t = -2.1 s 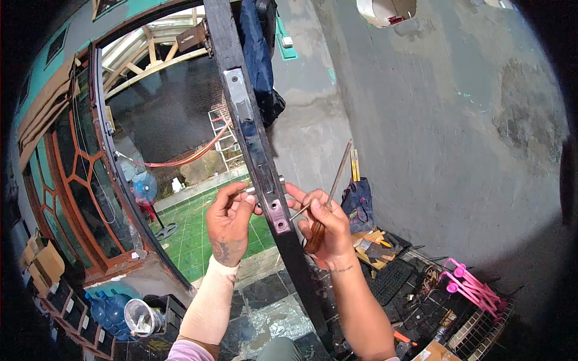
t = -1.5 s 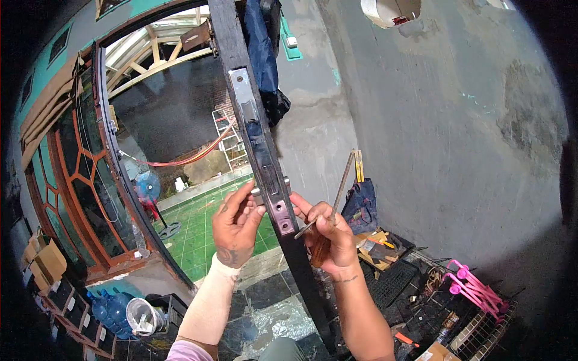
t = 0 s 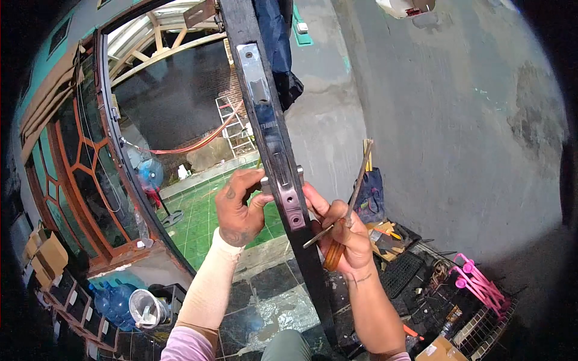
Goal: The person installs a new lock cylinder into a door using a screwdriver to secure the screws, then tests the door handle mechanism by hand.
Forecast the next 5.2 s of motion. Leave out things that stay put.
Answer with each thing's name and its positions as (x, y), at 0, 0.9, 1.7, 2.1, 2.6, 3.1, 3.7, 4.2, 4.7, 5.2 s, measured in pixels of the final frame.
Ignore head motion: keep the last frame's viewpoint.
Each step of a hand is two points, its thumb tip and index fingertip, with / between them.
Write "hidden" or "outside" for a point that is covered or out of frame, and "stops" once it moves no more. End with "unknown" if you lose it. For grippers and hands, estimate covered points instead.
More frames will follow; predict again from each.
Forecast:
screwdriver with amber handle: (347, 215) (346, 215) (335, 175) (335, 167) (337, 164) (333, 167) (334, 170) (381, 233) (389, 222) (346, 209)
long metal screw: (317, 236) (319, 231) (314, 156) (313, 153) (312, 151) (311, 153) (321, 152) (338, 215) (315, 213) (300, 201)
left hand: (274, 194)/(261, 173) (267, 197)/(262, 172) (270, 198)/(263, 173) (269, 196)/(265, 172) (268, 194)/(268, 172) (266, 180)/(304, 164) (281, 180)/(302, 172) (275, 180)/(301, 168) (278, 180)/(301, 167) (281, 180)/(301, 169)
right hand: (342, 225)/(331, 223) (340, 221)/(327, 220) (329, 152)/(325, 156) (329, 147)/(325, 150) (328, 144)/(326, 148) (325, 145)/(322, 154) (327, 148)/(324, 156) (360, 225)/(355, 218) (326, 226)/(329, 219) (309, 210)/(313, 207)

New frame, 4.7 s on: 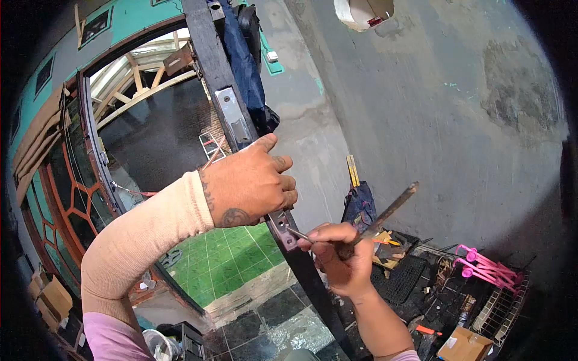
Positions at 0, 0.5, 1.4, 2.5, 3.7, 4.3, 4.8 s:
screwdriver with amber handle: (368, 231) (326, 227) (318, 244) (313, 265) (306, 243) (301, 242) (303, 265)
long metal screw: (299, 235) (284, 226) (275, 226) stops
left hand: (262, 210)/(282, 195) (266, 209)/(282, 197) (262, 210)/(276, 198) (268, 206)/(270, 200) (268, 206)/(264, 202) stops
right hand: (311, 244)/(312, 238) (292, 233)/(296, 229) (284, 235)/(283, 225) (283, 232)/(280, 227) (278, 230)/(280, 225) (272, 227)/(284, 227) (281, 230)/(279, 224)

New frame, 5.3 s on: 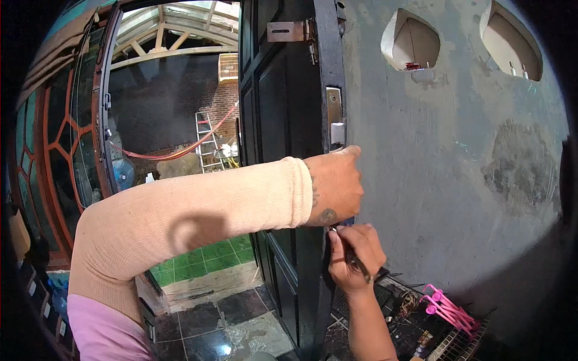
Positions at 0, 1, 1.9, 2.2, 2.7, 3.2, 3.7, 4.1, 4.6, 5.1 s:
screwdriver with amber handle: (357, 263) (357, 265) (355, 266) (371, 248) (368, 255) (374, 232) (373, 230) (373, 239) (371, 259) (370, 255)
right hand: (331, 232)/(342, 230) (329, 232)/(338, 228) (333, 233)/(340, 231) (331, 231)/(343, 234) (318, 244)/(336, 232) (329, 240)/(332, 229) (327, 240)/(327, 230) (327, 238)/(330, 227) (328, 232)/(340, 229) (324, 234)/(337, 228)

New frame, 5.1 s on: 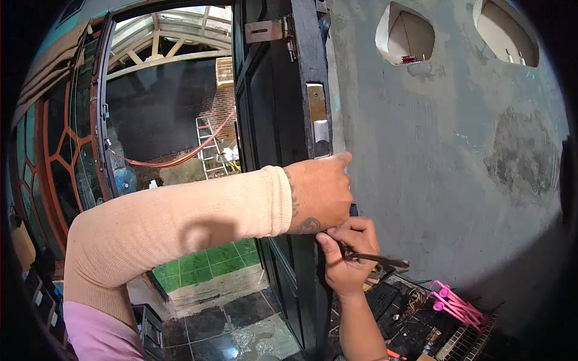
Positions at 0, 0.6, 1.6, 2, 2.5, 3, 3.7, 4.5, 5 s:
silver lock cylinder: hidden hidden hidden hidden hidden hidden (299, 211) (318, 207) (305, 210)
screwdriver with amber handle: (366, 256) (360, 268) (349, 257) (352, 264) (376, 280) (427, 297) outside (392, 221) (405, 230)
long metal screw: (325, 232) (323, 232) (323, 232) (325, 233) (337, 234) (387, 280) (364, 358) (361, 226) (371, 230)
left hand: (314, 217)/(313, 212) (312, 214)/(312, 210) (313, 216)/(314, 211) (315, 213)/(315, 208) (318, 212)/(317, 209) (325, 210)/(323, 207) (291, 212)/(287, 214) (318, 211)/(311, 206) (298, 213)/(296, 207)
right hand: (317, 236)/(330, 229) (324, 235)/(331, 235) (319, 236)/(329, 237) (321, 237)/(333, 231) (341, 237)/(351, 236) (404, 285)/(402, 278) (372, 360)/(373, 358) (372, 217)/(368, 221) (384, 223)/(382, 226)

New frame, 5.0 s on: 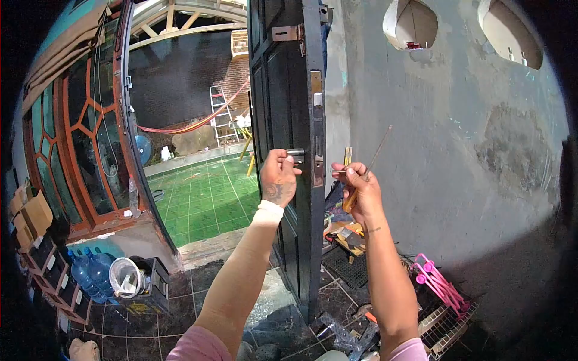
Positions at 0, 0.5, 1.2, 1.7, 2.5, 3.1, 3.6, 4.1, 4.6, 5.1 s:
silver lock cylinder: (294, 155) (304, 229) (305, 239) (305, 246) (302, 249) (283, 217) (294, 195) (290, 182) (292, 176) (301, 200)
screwdriver with amber handle: (365, 175) (357, 248) (341, 254) (344, 269) (337, 262) (320, 233) (321, 212) (308, 192) (313, 198) (345, 211)
long metal screw: (339, 171) (315, 240) (314, 249) (312, 256) (309, 259) (299, 231) (301, 215) (304, 197) (308, 191) (310, 208)
left hand: (289, 156)/(288, 153) (290, 235)/(289, 230) (302, 252)/(296, 248) (300, 258)/(294, 254) (298, 260)/(293, 255) (281, 228)/(273, 221) (291, 213)/(284, 192) (289, 202)/(278, 178) (291, 195)/(281, 174) (297, 214)/(292, 200)
right hand: (349, 167)/(347, 169) (326, 243)/(329, 242) (322, 251)/(326, 255) (315, 261)/(319, 260) (316, 262)/(321, 263) (300, 232)/(305, 239) (305, 210)/(314, 223) (299, 192)/(307, 206) (310, 196)/(308, 191) (314, 210)/(320, 208)

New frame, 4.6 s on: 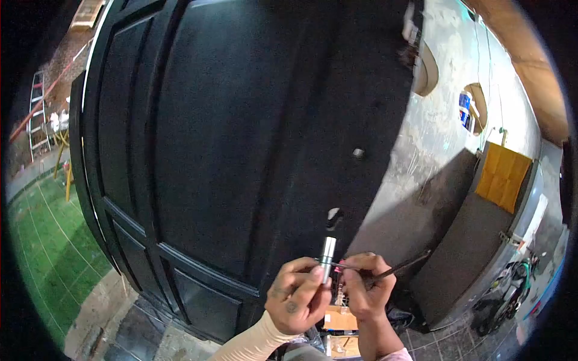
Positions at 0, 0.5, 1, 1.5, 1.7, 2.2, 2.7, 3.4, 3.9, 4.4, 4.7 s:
silver lock cylinder: (327, 258) (349, 281) (300, 301) (303, 302) (295, 307) (285, 317) (307, 320) (311, 261) (324, 234) (333, 232) (332, 232)
screwdriver with amber handle: (388, 273) (376, 263) (349, 271) (346, 277) (343, 278) (340, 288) (343, 288) (359, 257) (327, 270) stops
long metal screw: (336, 264) (346, 282) (333, 283) (331, 278) (331, 286) (323, 291) (332, 297) (346, 269) (316, 274) (313, 275) (311, 270)
left hand: (324, 283)/(327, 267) (342, 299)/(352, 290) (302, 314)/(290, 306) (311, 313)/(294, 305) (300, 320)/(286, 312) (289, 333)/(276, 326) (304, 327)/(296, 318) (321, 279)/(302, 265) (333, 249)/(317, 229) (340, 243)/(328, 223) (340, 245)/(327, 224)
right hand: (346, 270)/(348, 266) (353, 282)/(351, 274) (338, 278)/(336, 276) (339, 276)/(333, 276) (338, 277)/(331, 280) (333, 289)/(326, 291) (337, 290)/(332, 294) (355, 266)/(347, 267) (327, 271)/(317, 273) (324, 272)/(315, 275) (325, 266)/(314, 268)

